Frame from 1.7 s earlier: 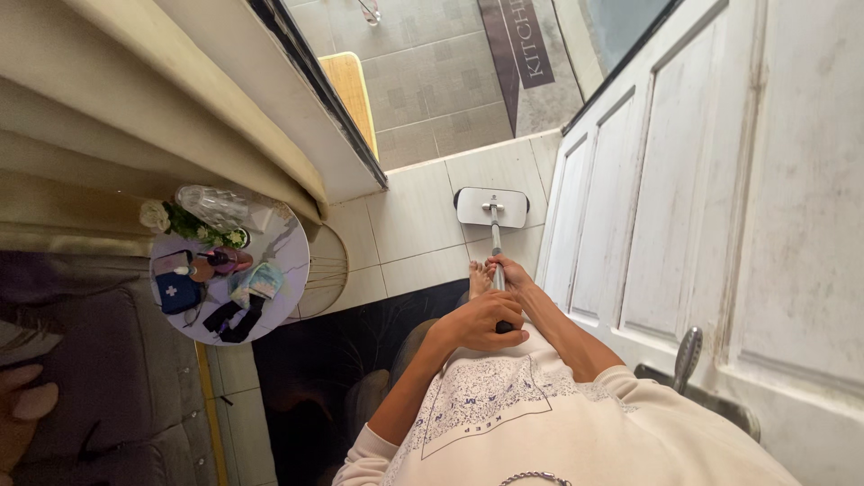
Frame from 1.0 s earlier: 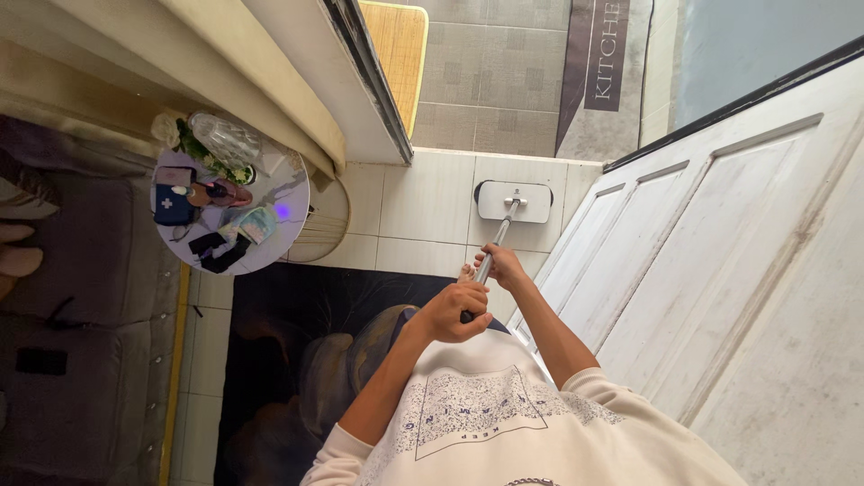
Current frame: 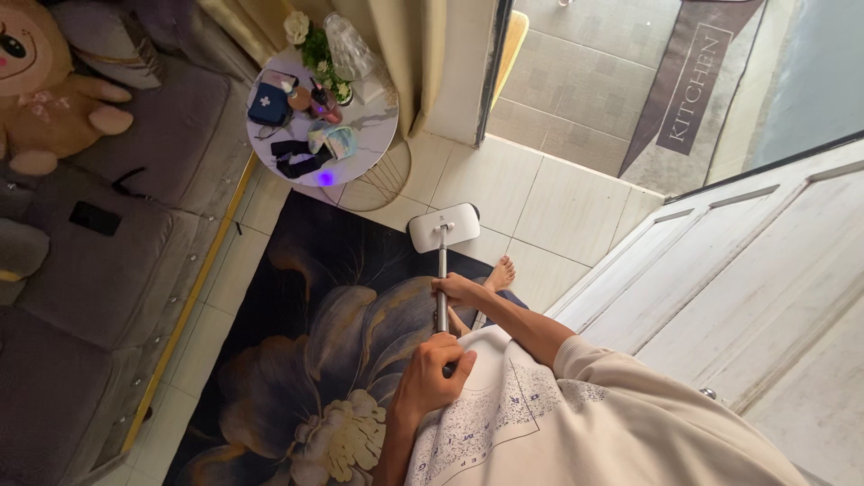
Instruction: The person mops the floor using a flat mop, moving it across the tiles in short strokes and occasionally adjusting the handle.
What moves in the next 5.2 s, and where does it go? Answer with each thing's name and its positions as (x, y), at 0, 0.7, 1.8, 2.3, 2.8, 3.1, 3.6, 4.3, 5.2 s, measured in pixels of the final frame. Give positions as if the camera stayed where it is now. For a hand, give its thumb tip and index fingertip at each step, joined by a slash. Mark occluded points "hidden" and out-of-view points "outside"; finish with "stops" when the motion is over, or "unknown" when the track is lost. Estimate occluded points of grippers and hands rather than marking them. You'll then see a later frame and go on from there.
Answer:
white flat mop with metal handle: (443, 232) (489, 175) (644, 165) (569, 172) (481, 175) (487, 160) (553, 162) (628, 169) (574, 160)
left hand: (474, 354)/(461, 366) (574, 309)/(558, 302) (602, 255)/(581, 255) (573, 229)/(550, 251) (538, 234)/(523, 244) (542, 253)/(526, 258) (556, 260)/(543, 265) (606, 252)/(601, 251) (626, 269)/(622, 264)
right hand: (427, 282)/(431, 291) (483, 237)/(481, 242) (567, 216)/(558, 224) (512, 223)/(510, 240) (457, 221)/(455, 230) (465, 216)/(462, 223) (513, 213)/(511, 217) (575, 209)/(571, 216) (529, 221)/(528, 228)

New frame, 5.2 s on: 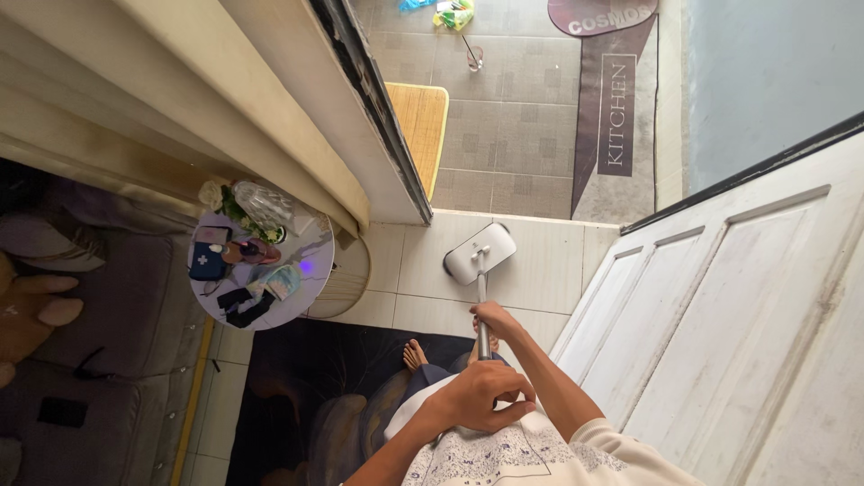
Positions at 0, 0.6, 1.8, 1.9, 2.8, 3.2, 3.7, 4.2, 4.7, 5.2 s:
white flat mop with metal handle: (481, 257) (404, 285) (535, 255) (537, 247) (424, 261) (399, 265) (425, 272) (484, 258) (504, 256) (445, 318)
left hand: (531, 409)/(526, 402) (487, 404)/(477, 403) (505, 416)/(504, 412) (514, 413)/(512, 409) (513, 396)/(511, 391) (473, 407)/(468, 404) (442, 447)/(442, 442) (481, 429)/(478, 425) (502, 417)/(497, 412) (447, 455)/(444, 452)
right hand: (469, 307)/(471, 314) (418, 310)/(424, 314) (498, 305)/(498, 310) (500, 306)/(501, 311) (438, 316)/(443, 323) (409, 302)/(419, 305) (423, 309)/(429, 315) (469, 298)/(473, 305) (476, 301)/(480, 305) (424, 353)/(429, 358)

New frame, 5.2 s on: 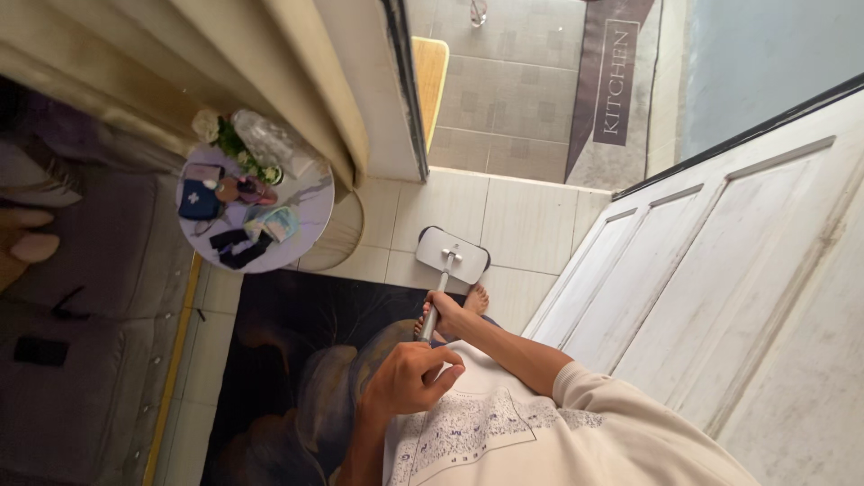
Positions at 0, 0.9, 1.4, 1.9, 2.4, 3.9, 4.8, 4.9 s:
white flat mop with metal handle: (451, 258) (402, 286) (423, 241) (472, 188) (535, 180) (372, 224) (456, 280) (472, 273)
left hand: (458, 372)/(456, 370) (438, 413)/(436, 411) (487, 357)/(486, 355) (533, 317)/(530, 316) (541, 306)/(534, 308) (422, 375)/(419, 375) (410, 433)/(408, 432) (425, 425)/(423, 425)
right hand: (423, 299)/(428, 304) (394, 323)/(400, 323) (415, 291)/(418, 291) (452, 246)/(462, 248) (495, 236)/(501, 239) (383, 285)/(385, 288) (423, 309)/(425, 315) (434, 304)/(436, 310)

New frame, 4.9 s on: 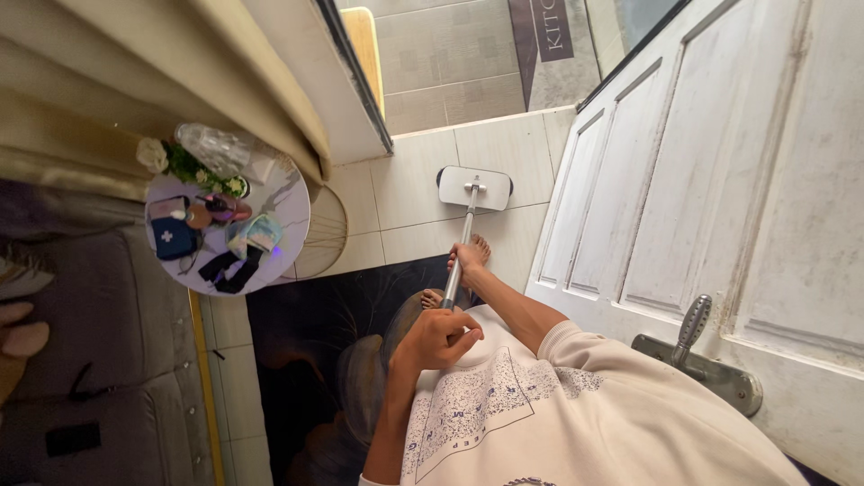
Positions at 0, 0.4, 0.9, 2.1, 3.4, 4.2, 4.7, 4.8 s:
white flat mop with metal handle: (474, 193) (521, 134) (559, 80) (466, 186) (557, 100) (490, 163) (432, 206) (436, 206)
left hand: (477, 333)/(475, 336) (529, 270)/(524, 272) (573, 212)/(568, 215) (425, 299)/(428, 300) (546, 216)/(548, 220) (447, 275)/(451, 276) (410, 329)/(418, 325) (419, 323)/(428, 320)
right hand: (446, 245)/(450, 249) (491, 194)/(492, 198) (522, 150)/(521, 152) (426, 242)/(426, 253) (516, 164)/(515, 172) (445, 232)/(454, 250) (409, 276)/(420, 289) (413, 271)/(423, 284)

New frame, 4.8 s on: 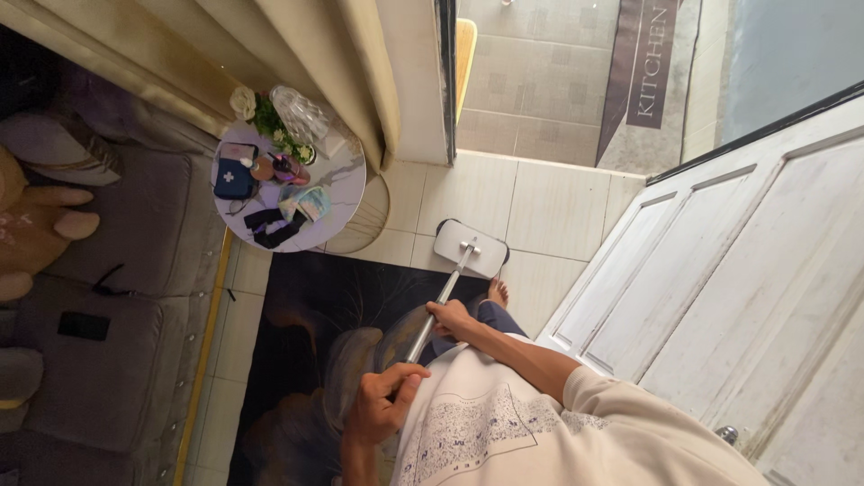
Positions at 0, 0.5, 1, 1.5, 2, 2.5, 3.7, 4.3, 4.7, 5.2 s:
white flat mop with metal handle: (468, 252) (505, 184) (529, 170) (570, 148) (537, 144) (522, 129) (561, 149) (495, 179) (466, 175) (554, 185)
left hand: (417, 376)/(426, 374) (512, 304)/(514, 302) (607, 237)/(614, 241) (640, 216)/(635, 217) (596, 184)/(593, 176) (535, 186)/(541, 179) (597, 171)/(593, 174) (536, 197)/(535, 200) (533, 197)/(525, 198) (606, 207)/(605, 204)
right hand: (425, 302)/(431, 318) (478, 246)/(483, 263) (531, 205)/(526, 221) (586, 174)/(577, 174) (614, 161)/(602, 139) (540, 169)/(527, 166) (712, 122)/(709, 132) (666, 211)/(665, 207) (635, 213)/(626, 223) (743, 140)/(702, 181)

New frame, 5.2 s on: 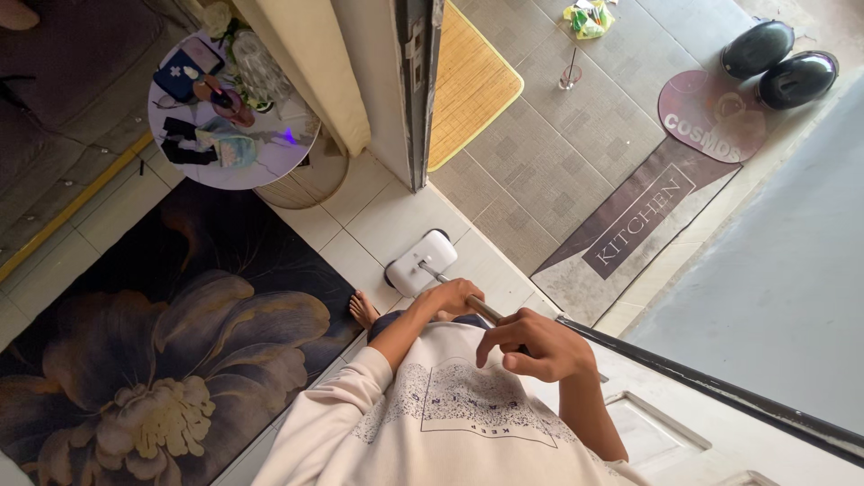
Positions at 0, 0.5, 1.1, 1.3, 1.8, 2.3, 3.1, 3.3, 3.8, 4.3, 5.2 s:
white flat mop with metal handle: (423, 265) (407, 265) (361, 224) (387, 237) (451, 269) (382, 243) (345, 230) (345, 230) (354, 235) (418, 273) (396, 270)
left hand: (475, 310)/(477, 308) (451, 307)/(456, 303) (424, 277)/(418, 275) (434, 285)/(439, 280) (463, 305)/(475, 304) (420, 288)/(429, 284) (409, 266)/(407, 266) (404, 269)/(402, 268) (414, 283)/(411, 279) (455, 320)/(465, 311) (443, 302)/(440, 297)
right hand: (507, 362)/(485, 362) (476, 378)/(498, 366) (418, 343)/(455, 342) (436, 346)/(474, 339) (479, 363)/(503, 356) (449, 364)/(469, 352) (411, 318)/(429, 325) (399, 323)/(415, 333) (405, 352)/(412, 358) (457, 369)/(460, 378) (486, 368)/(504, 353)

